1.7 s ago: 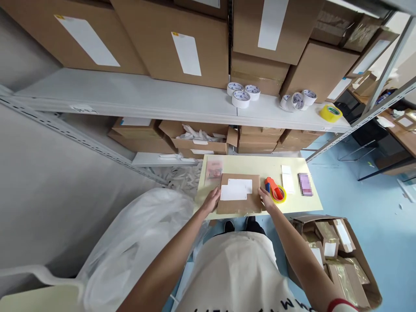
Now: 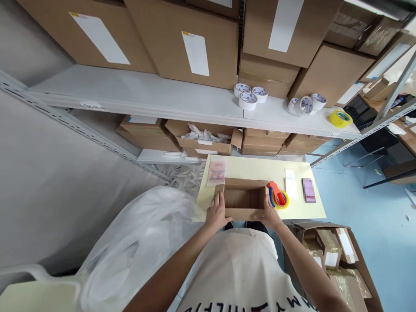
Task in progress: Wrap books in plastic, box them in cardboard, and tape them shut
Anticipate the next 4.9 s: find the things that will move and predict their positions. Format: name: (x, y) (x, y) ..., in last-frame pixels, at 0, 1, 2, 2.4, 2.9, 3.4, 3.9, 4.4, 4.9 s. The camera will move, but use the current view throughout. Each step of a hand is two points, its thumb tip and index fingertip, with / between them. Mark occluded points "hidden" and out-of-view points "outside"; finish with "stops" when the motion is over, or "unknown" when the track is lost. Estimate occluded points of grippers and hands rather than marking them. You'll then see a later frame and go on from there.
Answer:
small cardboard box: (245, 200) (251, 195) (255, 195) (252, 195) (250, 197) (252, 194) (251, 189) stops
plastic-wrapped pink book: (217, 171) (217, 171) (210, 172) (224, 167) (252, 193) (251, 193) (251, 193) hidden hidden
left hand: (230, 217)/(222, 192) (231, 209)/(224, 192) (205, 183)/(204, 180) (213, 173)/(210, 169) (246, 191)/(244, 188) (228, 192)/(218, 186) (235, 206)/(233, 199) (230, 197)/(221, 185) (244, 199)/(245, 187)
right hand: (255, 215)/(264, 194) (234, 218)/(225, 195) (234, 215)/(225, 197) (254, 204)/(259, 186) (268, 203)/(275, 187) (276, 196)/(278, 183) (269, 202)/(263, 197) (266, 190)/(262, 179) (273, 193)/(271, 186)

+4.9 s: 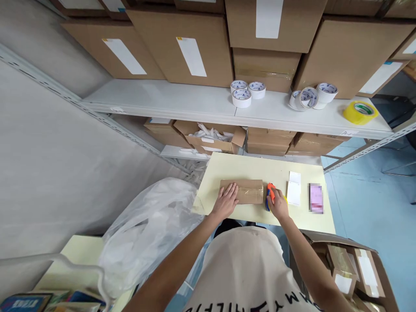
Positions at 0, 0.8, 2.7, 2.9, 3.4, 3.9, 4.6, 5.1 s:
small cardboard box: (242, 192) (242, 194) (244, 197) (244, 197) (244, 197) (231, 195) (228, 193) (228, 193)
orange and blue tape dispenser: (273, 196) (268, 183) (246, 192) (246, 192) (255, 192) (263, 192) (279, 194) (270, 182)
left hand: (236, 199)/(239, 187) (239, 202)/(241, 189) (225, 195)/(224, 187) (237, 216)/(231, 181) (230, 210)/(234, 183) (219, 209)/(221, 183) (251, 208)/(251, 185) (256, 208)/(256, 186)
right hand: (268, 197)/(268, 189) (276, 180)/(278, 189) (245, 185)/(256, 193) (245, 185)/(256, 193) (254, 186)/(265, 193) (263, 185)/(273, 192) (275, 195)/(285, 196) (271, 184)/(277, 184)

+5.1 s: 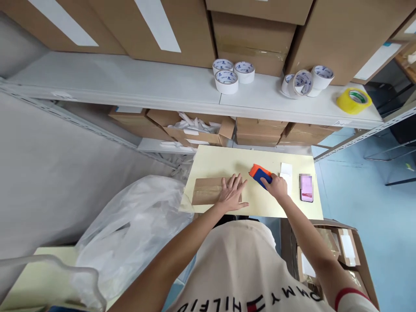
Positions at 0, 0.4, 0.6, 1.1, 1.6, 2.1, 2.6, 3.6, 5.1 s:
small cardboard box: (217, 192) (220, 191) (219, 191) (219, 190) (219, 185) (226, 183) (223, 182) (246, 175) (224, 185)
orange and blue tape dispenser: (262, 177) (269, 192) (269, 194) (269, 196) (269, 196) (269, 196) (269, 197) (272, 209) (239, 221)
left hand: (248, 203)/(247, 181) (220, 189)/(215, 177) (198, 191)/(194, 184) (197, 189)/(200, 187) (206, 188)/(203, 175) (211, 192)/(208, 179) (211, 188)/(208, 173) (276, 193)/(269, 195) (216, 195)/(230, 196)
right hand: (263, 178)/(269, 178) (268, 203)/(267, 196) (265, 205)/(265, 193) (234, 202)/(242, 184) (234, 193)/(242, 185) (234, 203)/(247, 191) (259, 207)/(268, 198) (277, 213)/(274, 215) (242, 214)/(235, 222)

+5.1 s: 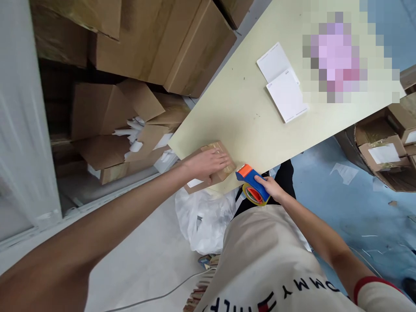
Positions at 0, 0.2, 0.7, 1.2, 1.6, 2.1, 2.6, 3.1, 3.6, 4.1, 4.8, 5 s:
small cardboard box: (207, 168) (206, 168) (203, 153) (199, 156) (204, 159) (198, 168) (199, 165) (198, 161) (202, 157) (202, 157) (197, 159) (197, 161)
orange and blue tape dispenser: (254, 185) (252, 185) (233, 129) (236, 130) (266, 179) (246, 145) (258, 186) (231, 132) (253, 172) (245, 156) (255, 159) (251, 172)
left hand: (210, 182)/(228, 167) (213, 178)/(224, 162) (202, 134)/(199, 116) (206, 132)/(204, 116) (205, 130)/(201, 114) (210, 154)/(201, 136) (212, 148)/(203, 135) (195, 141)/(185, 123) (194, 136)/(186, 122) (189, 152)/(166, 146) (217, 154)/(195, 134) unknown
right hand: (252, 176)/(252, 186) (251, 174)/(249, 181) (220, 110)/(222, 122) (239, 136)/(228, 114) (275, 187)/(261, 162) (250, 143)/(233, 132) (264, 194)/(256, 167) (235, 135)/(224, 119) (258, 180)/(249, 154) (248, 163)/(242, 140) (261, 162)/(248, 140) (259, 180)/(242, 165)

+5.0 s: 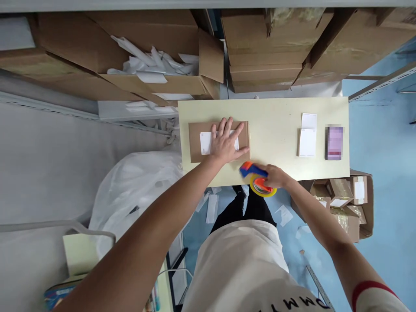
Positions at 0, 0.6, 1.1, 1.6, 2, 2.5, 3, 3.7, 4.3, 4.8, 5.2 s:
small cardboard box: (218, 143) (218, 146) (218, 146) (218, 146) (218, 146) (219, 145) (231, 157) (242, 154) (239, 153) stops
orange and blue tape dispenser: (258, 179) (253, 190) (245, 208) outside outside outside stops
right hand: (262, 188)/(251, 169) (258, 209)/(267, 186) (249, 227)/(259, 209) (322, 10)/outside outside (261, 158)/(258, 137) (253, 172)/(263, 150) (256, 170)/(266, 151) (260, 171)/(272, 147) (300, 155)/(299, 140) (302, 154)/(296, 150)

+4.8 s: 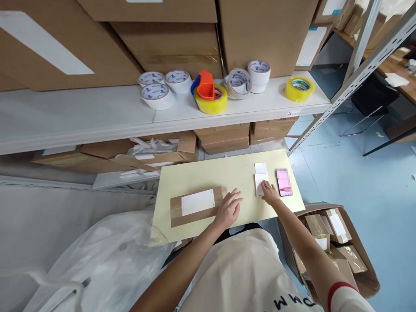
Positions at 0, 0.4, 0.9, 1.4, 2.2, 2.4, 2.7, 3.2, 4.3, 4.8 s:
white shipping label: (261, 184) (261, 184) (262, 183) (263, 183) (256, 175) (251, 182) (244, 176) (238, 189) (229, 185) (237, 192)
left hand: (237, 203)/(243, 199) (248, 203)/(251, 201) (252, 193)/(251, 194) (261, 186)/(257, 183) (252, 182)/(247, 178) (246, 178)/(242, 174) (238, 175)/(234, 167) (254, 188)/(252, 195) (235, 172)/(234, 179) (225, 187)/(230, 187)
right hand: (263, 196)/(260, 183) (265, 195)/(260, 192) (263, 191)/(264, 195) (263, 195)/(262, 193) (262, 182)/(261, 182) (256, 183)/(255, 183) (255, 185)/(256, 190) (255, 192)/(255, 195) (265, 188)/(262, 186) (240, 189)/(244, 178)

